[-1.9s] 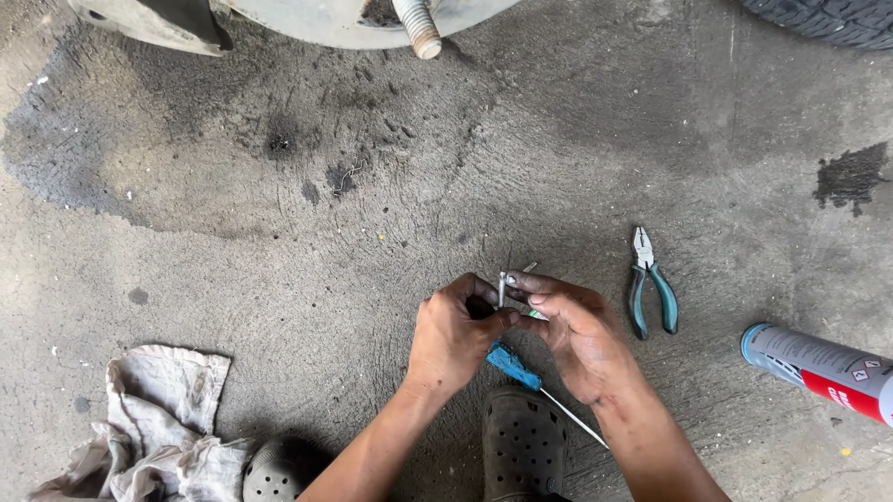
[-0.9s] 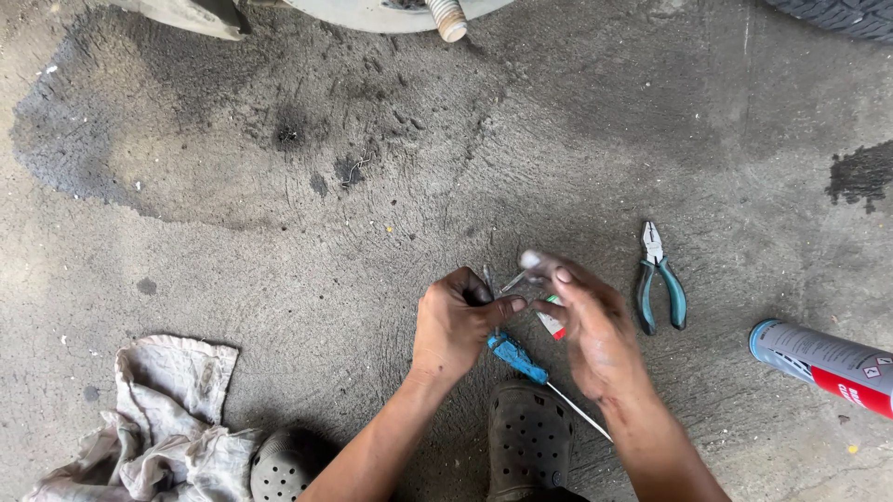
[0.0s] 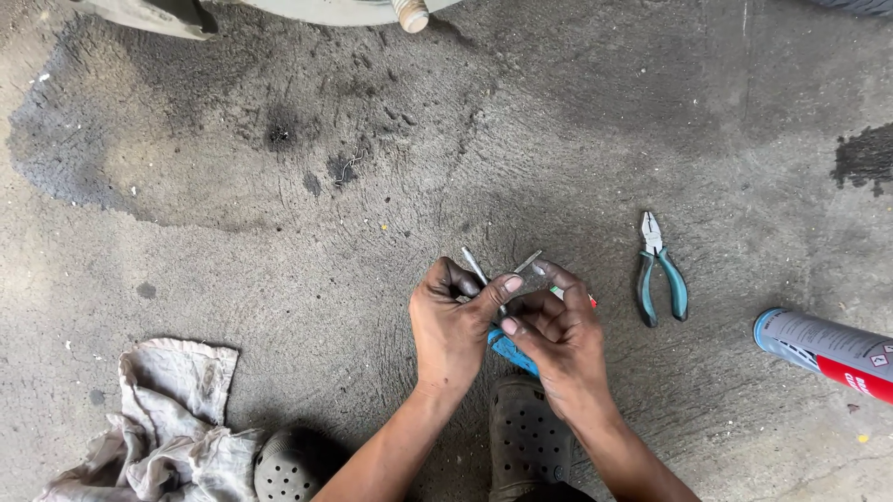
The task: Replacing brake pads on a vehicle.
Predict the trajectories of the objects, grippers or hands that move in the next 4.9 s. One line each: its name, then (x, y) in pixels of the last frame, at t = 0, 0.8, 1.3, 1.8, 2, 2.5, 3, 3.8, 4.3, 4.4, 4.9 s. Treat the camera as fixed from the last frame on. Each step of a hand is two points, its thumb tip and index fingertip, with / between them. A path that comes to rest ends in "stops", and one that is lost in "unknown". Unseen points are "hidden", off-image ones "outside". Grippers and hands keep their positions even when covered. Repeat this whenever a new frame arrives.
metal brake pad pin: (484, 280) (490, 277) (486, 275) (485, 271) (484, 270) (492, 264) (499, 275) (496, 271) (485, 264) (482, 265) (492, 269)
left hand: (512, 279)/(476, 298) (492, 285)/(487, 275) (492, 281)/(481, 274) (493, 273)/(480, 271) (494, 273)/(482, 269) (495, 274)/(492, 262) (499, 280)/(506, 265) (504, 275)/(492, 270) (493, 265)/(482, 264) (488, 265)/(479, 261) (493, 272)/(490, 264)
right hand: (511, 321)/(536, 268) (516, 323)/(517, 288) (511, 330)/(508, 289) (505, 339)/(509, 282) (507, 337)/(511, 280) (514, 329)/(517, 283) (522, 321)/(511, 295) (521, 328)/(511, 293) (515, 344)/(509, 296) (530, 334)/(524, 291) (520, 329)/(515, 286)

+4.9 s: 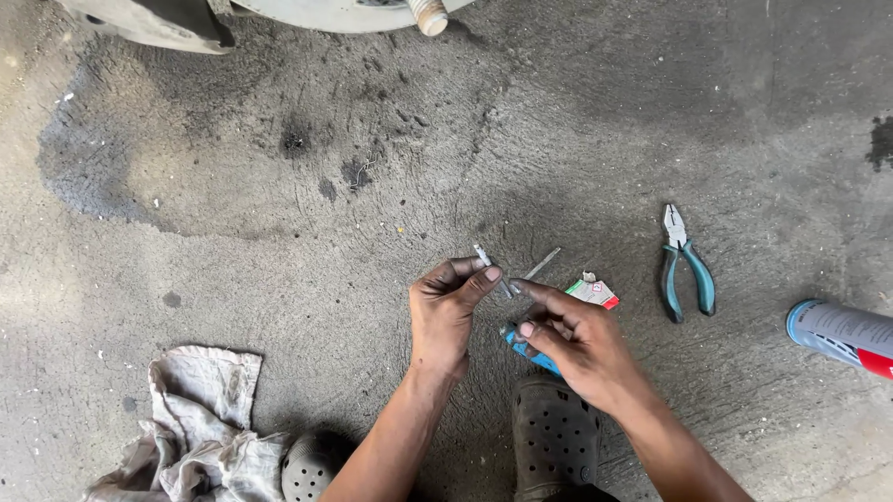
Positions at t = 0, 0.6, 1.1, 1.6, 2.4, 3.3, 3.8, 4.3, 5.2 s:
metal brake pad pin: (494, 271) (493, 272) (492, 271) (463, 262) (241, 148) (234, 139) (189, 157) (158, 147) (45, 160)
left hand: (495, 274)/(492, 265) (499, 273)/(490, 273) (495, 273)/(490, 269) (461, 262)/(457, 264) (216, 140)/(251, 136) (202, 132)/(230, 110) (187, 123)/(230, 109) (144, 112)/(220, 115) (69, 99)/(98, 82)
right hand: (524, 331)/(518, 287) (525, 329)/(523, 280) (514, 341)/(510, 285) (539, 342)/(544, 288) (362, 365)/(234, 188) (305, 276)/(137, 96) (262, 261)/outside (232, 249)/outside (204, 214)/outside

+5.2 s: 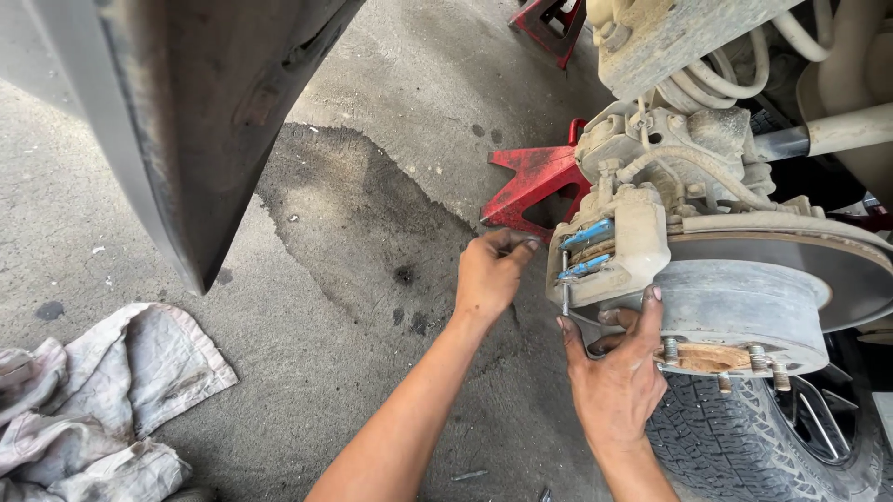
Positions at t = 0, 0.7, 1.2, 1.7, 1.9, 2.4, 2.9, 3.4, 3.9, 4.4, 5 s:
left hand: (527, 247)/(526, 247) (542, 261)/(553, 245) (537, 263)/(557, 246) (562, 246)/(571, 225) (573, 242)/(577, 224) (557, 235)/(571, 206) (551, 241)/(568, 208) (542, 241)/(548, 237) (550, 252)/(553, 245) (554, 254)/(554, 244) (563, 249)/(570, 231)
right hand: (562, 328)/(664, 295) (560, 321)/(665, 285) (564, 320)/(669, 282) (560, 322)/(673, 281) (560, 319)/(670, 279) (558, 314)/(675, 275) (558, 314)/(698, 290) (563, 321)/(706, 295) (560, 324)/(705, 298) (571, 323)/(718, 305) (571, 324)/(715, 304)

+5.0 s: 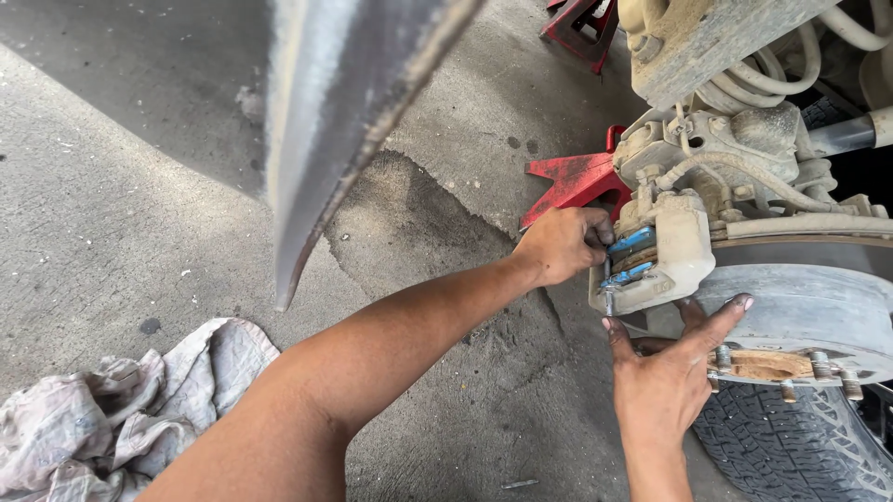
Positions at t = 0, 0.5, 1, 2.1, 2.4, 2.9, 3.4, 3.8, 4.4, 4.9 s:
left hand: (598, 257)/(605, 239) (604, 263)/(602, 244) (603, 266)/(598, 245) (612, 263)/(608, 255) (609, 260)/(603, 258) (623, 243)/(610, 245) (600, 252)/(608, 241) (597, 259)/(602, 241) (600, 262)/(599, 252) (618, 245)/(595, 250)

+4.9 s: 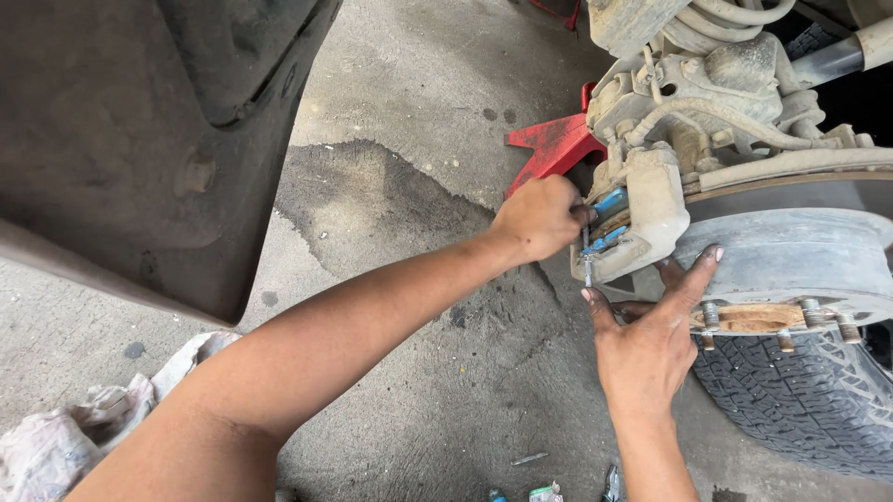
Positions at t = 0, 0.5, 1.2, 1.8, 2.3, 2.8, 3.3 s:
metal brake pad pin: (586, 255) (585, 254) (586, 253) (585, 245) (585, 243) (587, 242) (591, 235)
left hand: (591, 213)/(569, 220) (586, 213)/(588, 192) (587, 210)/(584, 196) (595, 213)/(585, 198) (585, 212)/(585, 200) (574, 214)/(581, 208) (562, 215)/(562, 221)
right hand: (587, 299)/(727, 254) (585, 297)/(726, 253) (586, 295)/(725, 253) (588, 284)/(732, 257) (585, 282)/(726, 262) (591, 282)/(723, 262) (593, 284)/(723, 259)

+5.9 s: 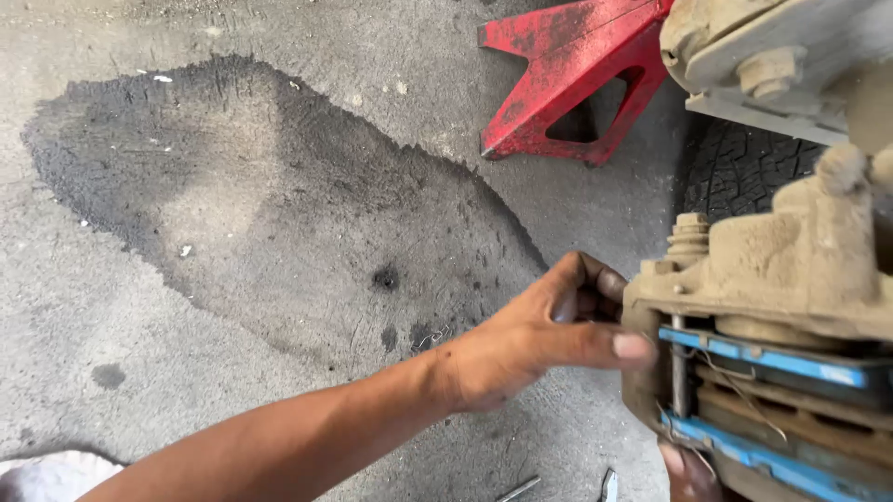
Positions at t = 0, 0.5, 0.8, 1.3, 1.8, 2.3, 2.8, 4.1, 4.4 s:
metal brake pad pin: (518, 489) (518, 489) hidden hidden hidden hidden outside outside outside
dirty white rag: (56, 478) (56, 478) (56, 478) outside outside outside outside outside outside
left hand: (653, 352)/(628, 301) (169, 500)/(129, 450) unknown

